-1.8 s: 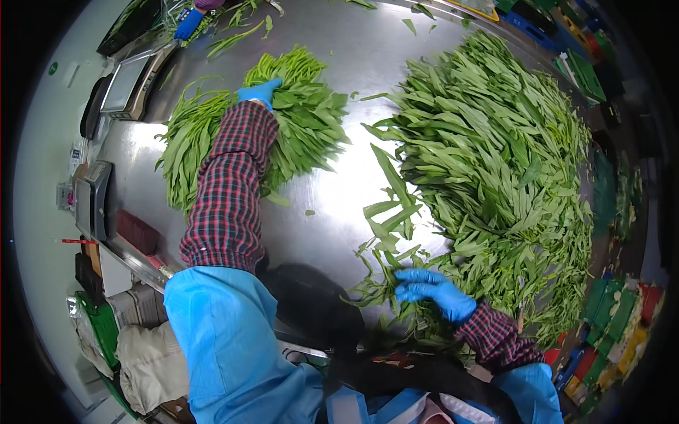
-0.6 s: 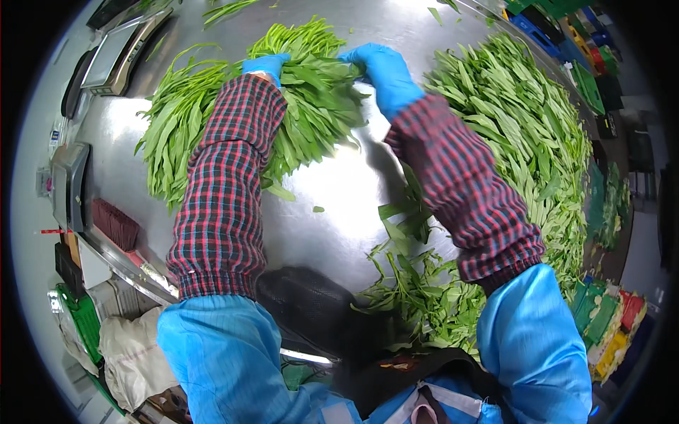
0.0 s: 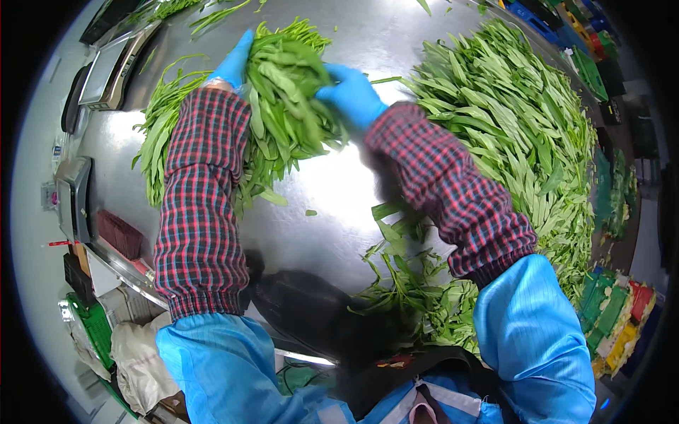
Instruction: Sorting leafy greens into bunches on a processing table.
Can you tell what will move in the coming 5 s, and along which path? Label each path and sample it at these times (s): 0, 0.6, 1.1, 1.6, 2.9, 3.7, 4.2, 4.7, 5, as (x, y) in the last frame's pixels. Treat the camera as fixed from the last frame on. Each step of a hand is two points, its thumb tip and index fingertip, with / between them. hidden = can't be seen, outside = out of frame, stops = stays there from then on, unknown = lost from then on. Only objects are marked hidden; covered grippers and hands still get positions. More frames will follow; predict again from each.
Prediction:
bunch of water spinach: hidden hidden hidden hidden (503, 229) (482, 247) (465, 276) (470, 268) (501, 246)
heap of loose leaf scraps: (405, 278) (405, 278) (402, 289) (428, 343) (535, 363) (544, 378) stops
left hand: (253, 41)/(274, 51) (255, 84)/(225, 74) (368, 244)/(352, 197) (398, 337)/(427, 287) (482, 326)/(494, 295) (471, 294)/(470, 279) (469, 305)/(469, 288) (469, 282)/(470, 273) (495, 302)/(493, 279)
right hand: (312, 98)/(313, 74) (360, 85)/(373, 60) (370, 200)/(365, 166) (434, 330)/(444, 302) (523, 246)/(552, 225) (503, 243)/(507, 225) (487, 275)/(487, 264) (471, 292)/(505, 237) (484, 287)/(493, 257)

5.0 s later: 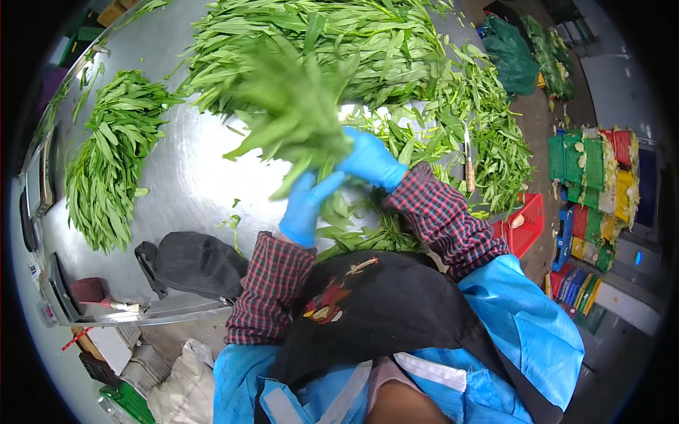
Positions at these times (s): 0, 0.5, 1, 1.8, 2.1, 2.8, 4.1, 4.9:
bunch of water spinach: (302, 117) (374, 140) (368, 195) (377, 283) (365, 264) (402, 221) (384, 256) (396, 247)
left hand: (334, 173)/(331, 155) (352, 244)/(344, 218) (368, 240)/(369, 215) (349, 290)/(367, 258) (329, 231)/(335, 199) (378, 225)/(388, 205) (355, 226)/(362, 202) (332, 225)/(340, 207)
right hand: (331, 169)/(329, 137) (382, 166)/(366, 165) (359, 249)/(351, 226) (409, 313)/(371, 249) (402, 277)/(397, 220) (412, 220)/(414, 173) (428, 247)/(413, 203) (437, 246)/(426, 212)

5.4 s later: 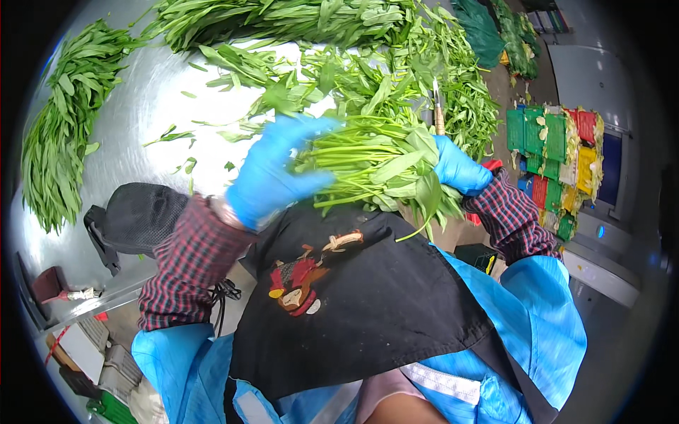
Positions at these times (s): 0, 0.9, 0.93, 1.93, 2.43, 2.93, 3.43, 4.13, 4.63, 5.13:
bunch of water spinach: (380, 164) (378, 161) (378, 161) (363, 194) (367, 202) (370, 209) (371, 205) (393, 161) (391, 165) (397, 157)
left hand: (311, 150)/(323, 130) (266, 140)/(271, 135) (275, 137)/(276, 127) (322, 179)/(319, 163) (263, 165)/(263, 137) (263, 171)/(259, 162) (261, 169)/(260, 161) (289, 143)/(275, 124) (345, 144)/(327, 140) (341, 149)/(323, 132)
right hand: (412, 181)/(395, 148) (418, 192)/(402, 154) (414, 192)/(398, 154) (409, 208)/(401, 161) (420, 192)/(388, 170) (425, 184)/(381, 215) (426, 178)/(384, 192) (427, 174)/(414, 173) (416, 186)/(407, 187) (427, 179)/(412, 177)

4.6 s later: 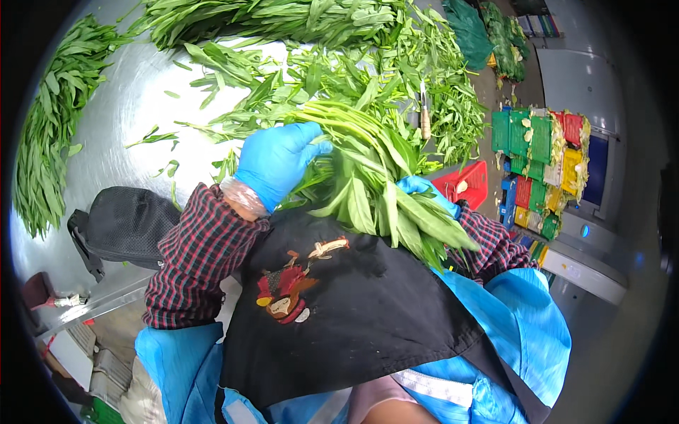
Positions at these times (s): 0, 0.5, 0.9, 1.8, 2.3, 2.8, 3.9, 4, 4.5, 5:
bunch of water spinach: (377, 170) (383, 161) (388, 161) (379, 173) (376, 178) (378, 176) (379, 178) (377, 176) stops
left hand: (330, 149)/(311, 144) (326, 154)/(308, 136) (351, 149)/(320, 137) (325, 125)/(315, 102) (291, 117)/(288, 104) (258, 100)/(251, 96) (294, 139)/(290, 125) (295, 141)/(295, 125) (281, 158)/(275, 147) (302, 155)/(311, 144)
right hand: (402, 190)/(392, 192) (412, 183)/(397, 181) (411, 191)/(394, 189) (408, 203)/(389, 200) (405, 211)/(387, 206) (412, 205)/(391, 203) (411, 207)/(392, 207) (411, 207)/(392, 206) (412, 209)/(393, 209) (399, 206)/(386, 207)

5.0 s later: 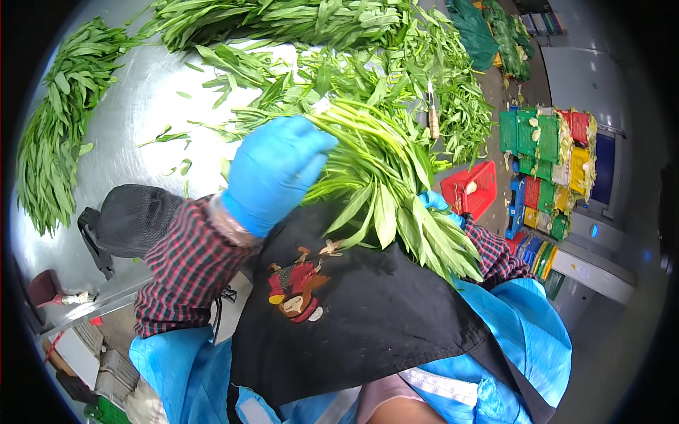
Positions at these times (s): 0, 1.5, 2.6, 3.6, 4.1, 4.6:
bunch of water spinach: (384, 175) (381, 175) (328, 150) (320, 139) (309, 134) (312, 129)
left hand: (315, 151)/(324, 140) (284, 142)/(290, 139) (344, 209)/(350, 189) (342, 206)/(347, 184) (348, 203)/(346, 180) (346, 199)/(342, 179)
right hand: (409, 203)/(396, 205) (426, 197)/(391, 169) (339, 187)/(321, 178) (336, 187)/(317, 169) (347, 159)/(362, 148) (325, 162)/(323, 145)

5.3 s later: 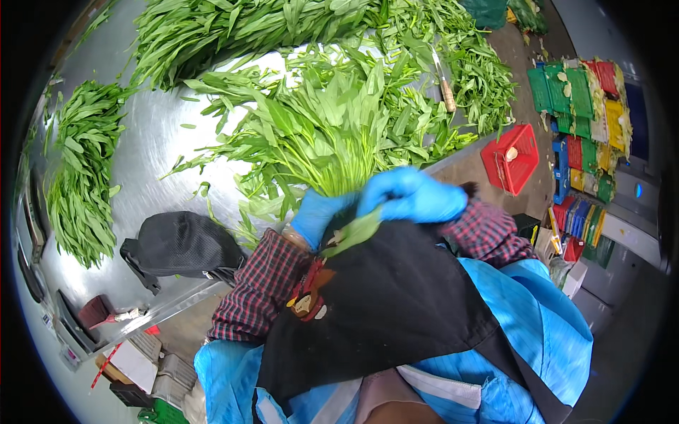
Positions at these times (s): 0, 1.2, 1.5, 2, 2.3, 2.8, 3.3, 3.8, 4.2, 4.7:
bunch of water spinach: (320, 136) (323, 138) (325, 137) (317, 143) (309, 142) (304, 141) (305, 139) (303, 140) (302, 134) (305, 133)
leafy water spinach sprig: hidden hidden hidden hidden hidden hidden (304, 145) (313, 169) (292, 205) (291, 231)
left hand: (352, 208)/(356, 192) (351, 203)/(355, 184) (354, 201)/(356, 184) (318, 190)/(324, 174) (315, 191)/(324, 177) (328, 193)/(328, 174) (335, 191)/(334, 175) (323, 195)/(326, 180) (324, 190)/(335, 179) (331, 194)/(334, 181)
right hand: (372, 212)/(361, 202) (359, 193)/(363, 190) (377, 185)/(379, 179) (360, 184)/(341, 155) (339, 182)/(331, 153) (331, 178)/(339, 163) (330, 179)/(346, 162) (340, 194)/(341, 179) (336, 206)/(333, 192) (335, 212)/(317, 201)

